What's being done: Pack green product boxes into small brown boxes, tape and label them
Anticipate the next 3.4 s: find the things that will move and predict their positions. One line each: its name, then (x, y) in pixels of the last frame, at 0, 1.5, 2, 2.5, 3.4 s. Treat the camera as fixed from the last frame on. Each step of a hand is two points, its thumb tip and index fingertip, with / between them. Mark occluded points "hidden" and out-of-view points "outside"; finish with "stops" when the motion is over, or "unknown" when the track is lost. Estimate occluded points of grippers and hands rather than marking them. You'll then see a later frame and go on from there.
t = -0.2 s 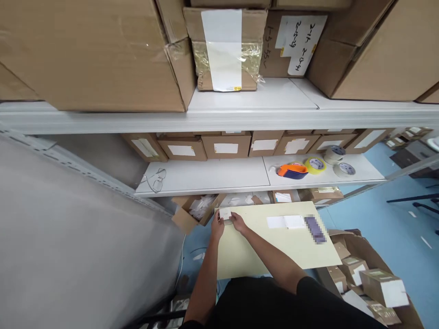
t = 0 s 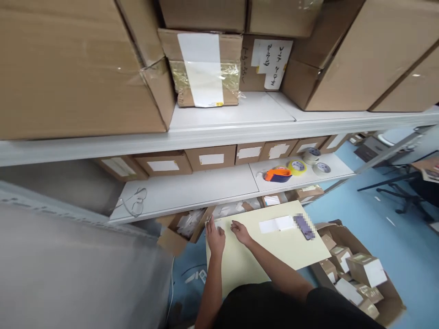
small green and white product box: (211, 222) (222, 230) stops
orange and blue tape dispenser: (277, 175) (274, 223) (298, 248) (303, 247) (303, 247)
left hand: (221, 227)/(213, 215) (269, 255)/(264, 240) (288, 268)/(284, 253) (277, 300)/(272, 282) outside
right hand: (230, 227)/(229, 222) (283, 231)/(279, 228) (310, 254)/(303, 250) (301, 261)/(296, 250) outside

